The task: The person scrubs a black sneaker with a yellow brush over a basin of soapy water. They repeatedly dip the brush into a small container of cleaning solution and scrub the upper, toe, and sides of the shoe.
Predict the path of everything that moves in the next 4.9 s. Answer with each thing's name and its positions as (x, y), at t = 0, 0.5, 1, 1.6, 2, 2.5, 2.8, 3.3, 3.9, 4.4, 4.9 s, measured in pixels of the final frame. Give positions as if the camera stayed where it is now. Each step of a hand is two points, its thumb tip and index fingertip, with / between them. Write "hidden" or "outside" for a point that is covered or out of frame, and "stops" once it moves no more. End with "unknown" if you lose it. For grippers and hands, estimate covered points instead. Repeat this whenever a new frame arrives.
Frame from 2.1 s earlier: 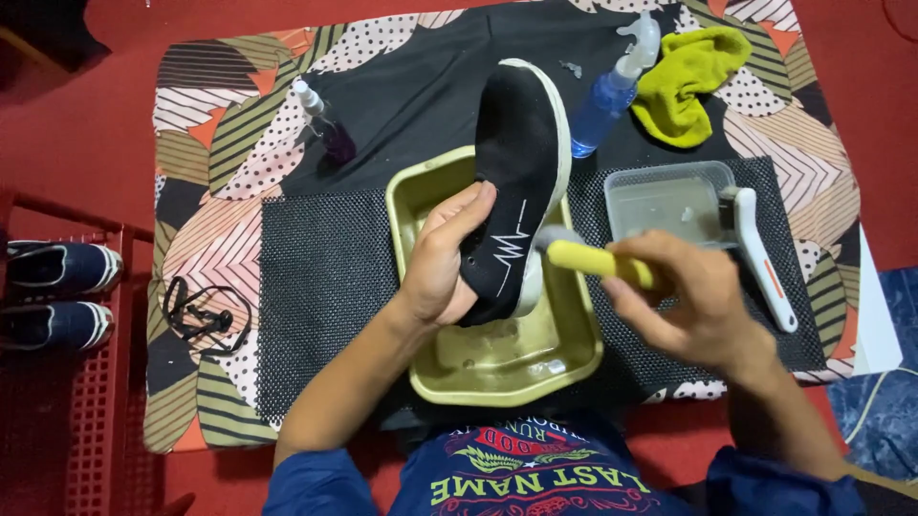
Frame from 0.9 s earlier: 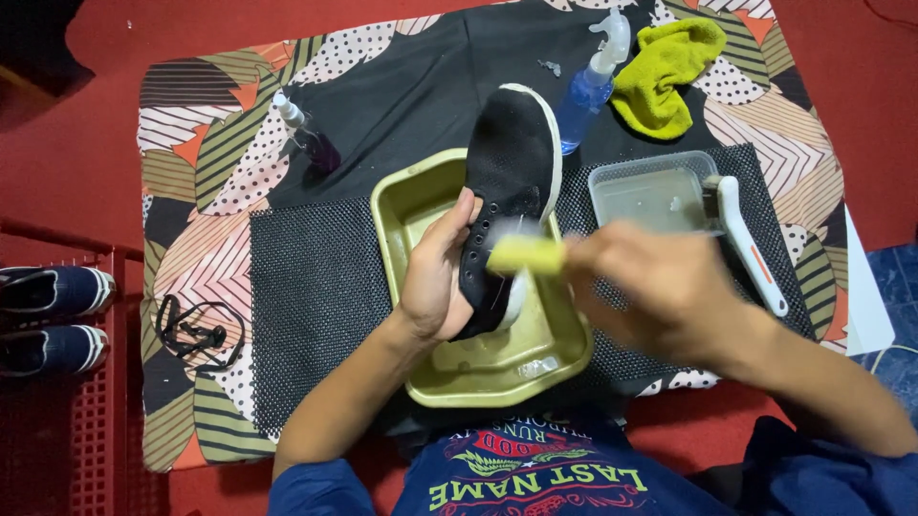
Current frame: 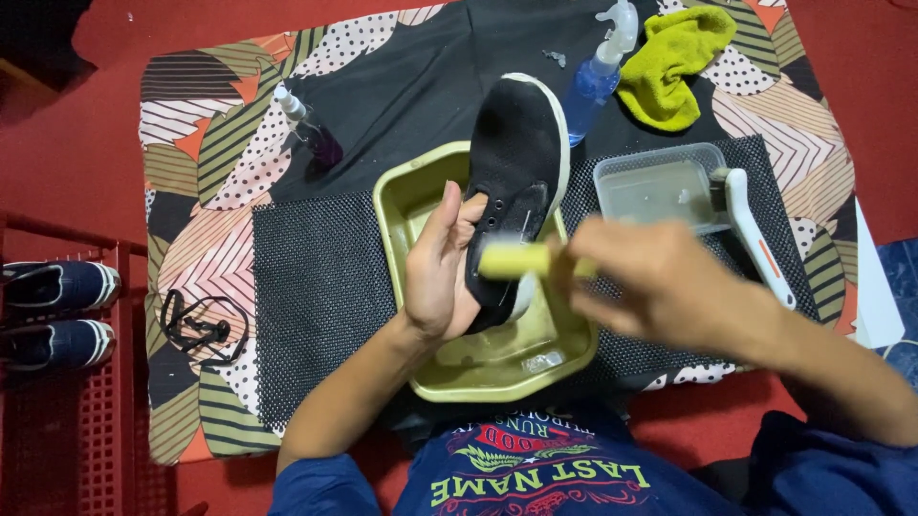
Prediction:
black sneaker with white sole: (514, 198) (517, 192) (515, 203) (514, 203) (515, 197) (511, 201) (519, 201) (509, 178) (473, 168) stops
yellow scrub brush: (534, 261) (560, 219) (541, 294) (590, 213) (561, 234) (529, 286) (525, 292) (554, 213) (520, 294) (525, 298) (519, 282)
left hand: (456, 181)/(537, 188) (458, 185)/(528, 212) (466, 194)/(511, 211) (461, 192)/(503, 209) (456, 192)/(503, 204) (434, 172)/(513, 195) (436, 188)/(513, 204) (424, 200)/(516, 180) (386, 251)/(450, 187) (397, 264)/(461, 174) (412, 261)/(465, 180)
right hand: (567, 292)/(566, 279) (582, 244)/(591, 240) (561, 306)/(558, 300) (605, 236)/(608, 214) (573, 262)/(575, 234) (548, 308)/(547, 298) (541, 310)/(548, 302) (569, 242)/(570, 216) (524, 323)/(531, 299) (529, 330)/(542, 305) (529, 313)/(539, 285)

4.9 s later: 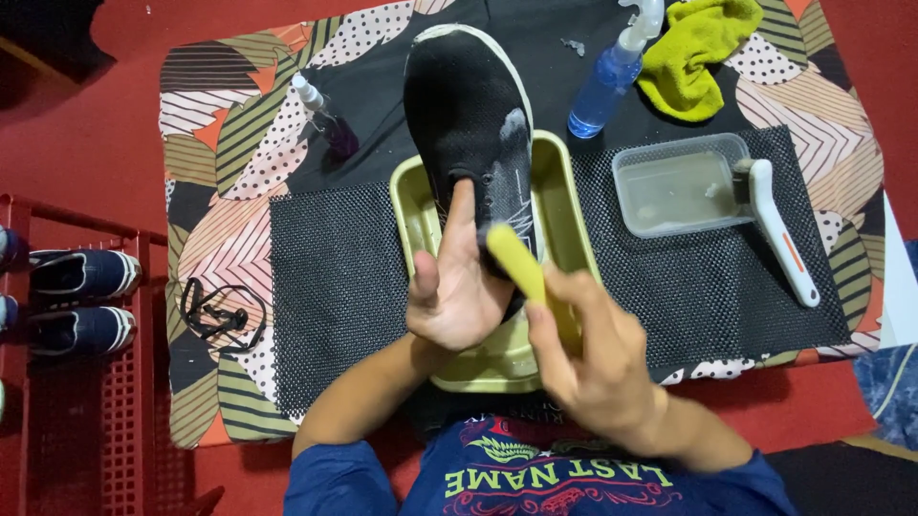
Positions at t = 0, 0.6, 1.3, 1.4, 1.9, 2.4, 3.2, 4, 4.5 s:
black sneaker with white sole: (483, 161) (508, 153) (493, 151) (500, 155) (510, 170) (500, 168) (530, 169) (541, 180) (532, 180)
yellow scrub brush: (528, 278) (534, 218) (515, 295) (544, 249) (524, 263) (523, 278) (564, 262) (570, 243) (622, 175)
left hand: (419, 255)/(474, 174) (436, 249)/(500, 157) (370, 205)/(468, 142) (373, 212)/(474, 150) (409, 210)/(491, 136) (383, 213)/(478, 145) (457, 182)/(515, 144) (450, 198)/(543, 166) (481, 227)/(554, 189)
right hand: (537, 310)/(548, 282) (536, 246)/(546, 213) (525, 319)/(527, 299) (556, 280)/(562, 255) (533, 287)/(540, 261) (531, 295)/(542, 267) (582, 281)/(580, 258) (596, 267)/(587, 241) (635, 201)/(646, 169)

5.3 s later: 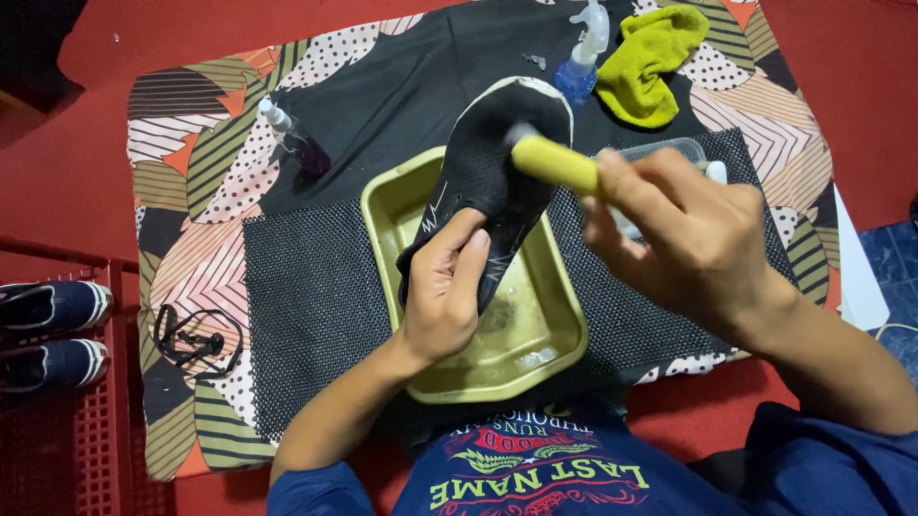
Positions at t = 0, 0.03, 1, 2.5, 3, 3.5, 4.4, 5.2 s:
black sneaker with white sole: (491, 189) (491, 188) (505, 204) (488, 193) (482, 187) (499, 196) (503, 215) (505, 236)
yellow scrub brush: (577, 169) (580, 165) (566, 217) (513, 329) (540, 291) (671, 152) (571, 57) (548, 63)
left hand: (483, 234)/(502, 247) (481, 233)/(504, 237) (463, 227)/(485, 205) (446, 209)/(457, 188) (443, 197)/(459, 166) (458, 206)/(475, 198) (464, 253)/(490, 208) (482, 324)/(478, 300)
right hand: (588, 195)/(599, 156) (590, 194)/(602, 154) (572, 247)/(583, 226) (542, 347)/(523, 317) (558, 301)/(556, 287) (640, 158)/(636, 148) (539, 119)/(527, 87) (529, 126)/(506, 133)

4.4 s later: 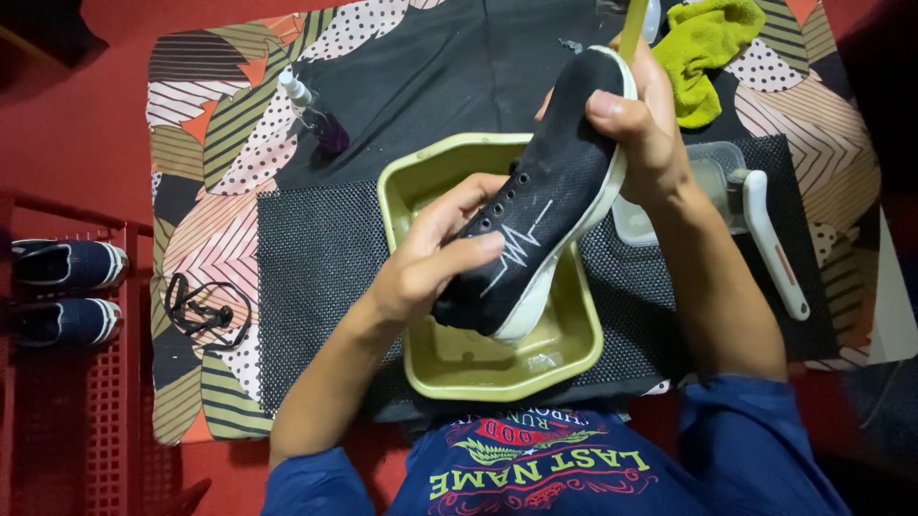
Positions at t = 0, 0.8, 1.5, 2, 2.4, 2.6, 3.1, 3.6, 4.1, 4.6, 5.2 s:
black sneaker with white sole: (539, 204) (537, 225) (532, 237) (521, 236) (495, 231) (498, 236) (508, 252) (501, 264) (502, 266) (499, 261) (505, 248)
yellow scrub brush: (631, 34) (605, 40) (573, 63) (595, 64) (566, 226) (535, 317) (587, 242) (543, 265) (529, 301) (571, 222) (527, 293)
left hand: (497, 241)/(526, 194) (505, 315)/(502, 290) (522, 345)/(530, 264) (510, 324)/(513, 303) (497, 311)/(502, 271) (494, 318)/(504, 272) (483, 329)/(495, 268) (474, 332)/(492, 267) (475, 339)/(494, 278) (474, 333)/(493, 260) (481, 330)/(492, 262)
right hand: (589, 102)/(575, 66) (577, 109)/(548, 115) (553, 131)/(538, 107) (574, 96)/(583, 100) (578, 248)/(583, 219) (563, 331)/(561, 320) (605, 245)/(614, 220) (553, 281)/(600, 222) (533, 309)/(566, 260) (593, 203)/(635, 178) (546, 293)/(568, 257)

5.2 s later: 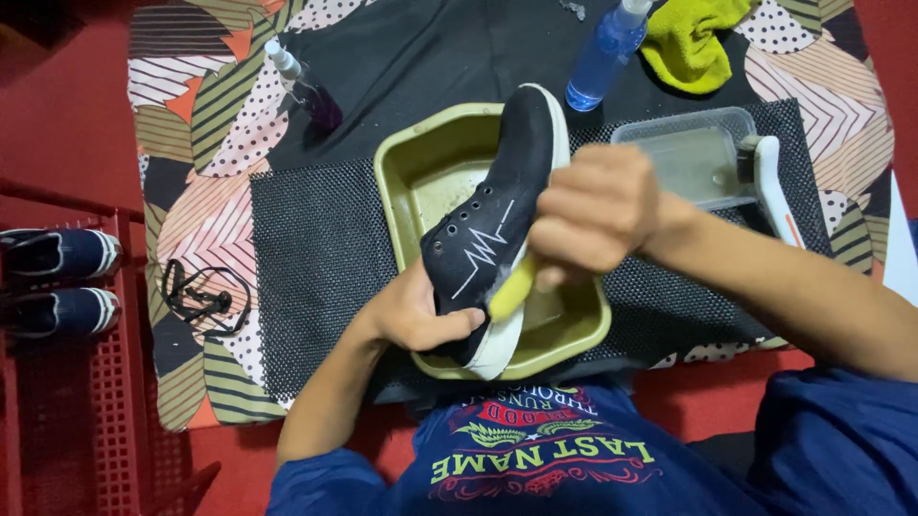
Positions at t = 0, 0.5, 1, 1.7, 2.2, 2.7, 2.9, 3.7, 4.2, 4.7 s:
black sneaker with white sole: (499, 232) (487, 204) (490, 216) (496, 203) (500, 203) (507, 216) (508, 210) (505, 219) (493, 203) (489, 184)
yellow scrub brush: (521, 280) (521, 204) (515, 186) (544, 149) (567, 116) (574, 129) (557, 226) (590, 123) (585, 110) (606, 191)
left hand: (477, 317)/(486, 247) (498, 297)/(505, 243) (491, 298)/(473, 297) (495, 296)/(479, 299) (492, 297)/(464, 303) (491, 309)/(458, 312) (483, 307)/(460, 317) (486, 308)/(446, 311) (488, 298)/(455, 305) (485, 285)/(458, 294)
right hand: (540, 279)/(564, 240) (545, 203)/(589, 179) (533, 160)/(582, 169) (593, 108)/(629, 143) (616, 68)/(651, 123) (619, 83)/(656, 122) (589, 185)/(635, 210) (640, 73)/(667, 120) (633, 57)/(666, 105) (646, 150)/(669, 191)

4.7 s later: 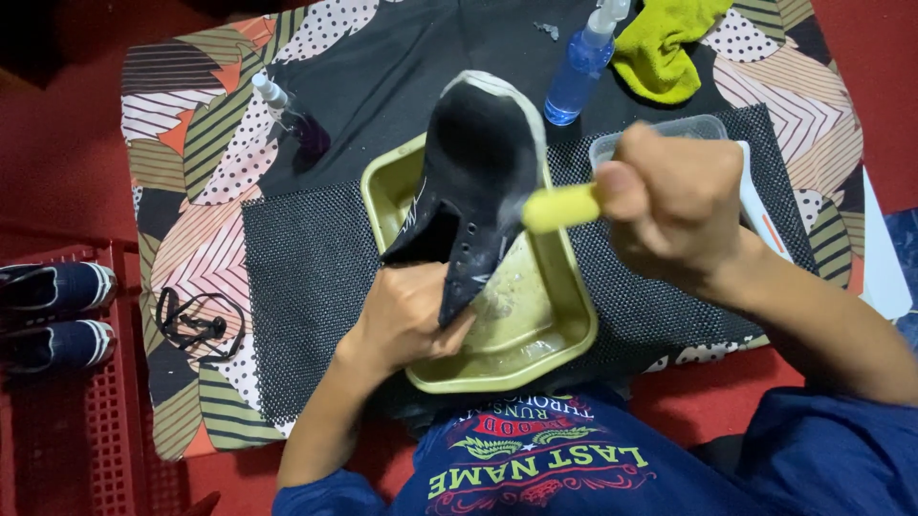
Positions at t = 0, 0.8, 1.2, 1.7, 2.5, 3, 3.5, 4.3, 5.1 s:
black sneaker with white sole: (473, 201) (520, 206) (507, 198) (494, 199) (431, 248) (430, 248) (424, 235) (441, 229) (440, 235)
yellow scrub brush: (581, 204) (683, 84) (729, 116) (733, 134) (546, 265) (593, 193) (681, 157) (658, 204) (662, 203)
left hand: (474, 298)/(448, 308) (479, 316)/(502, 255) (394, 238)/(457, 191) (424, 210)/(483, 181) (431, 253)/(461, 219) (469, 295)/(473, 275) (459, 273)/(468, 275) (470, 263)/(475, 258) (460, 267)/(465, 266)
right hand: (614, 164)/(641, 201) (588, 174)/(622, 89) (600, 178)/(611, 150) (755, 164)/(715, 165) (547, 276)/(560, 264) (594, 213)/(614, 217) (682, 158)/(701, 165) (653, 208)/(678, 213) (658, 209)/(684, 211)

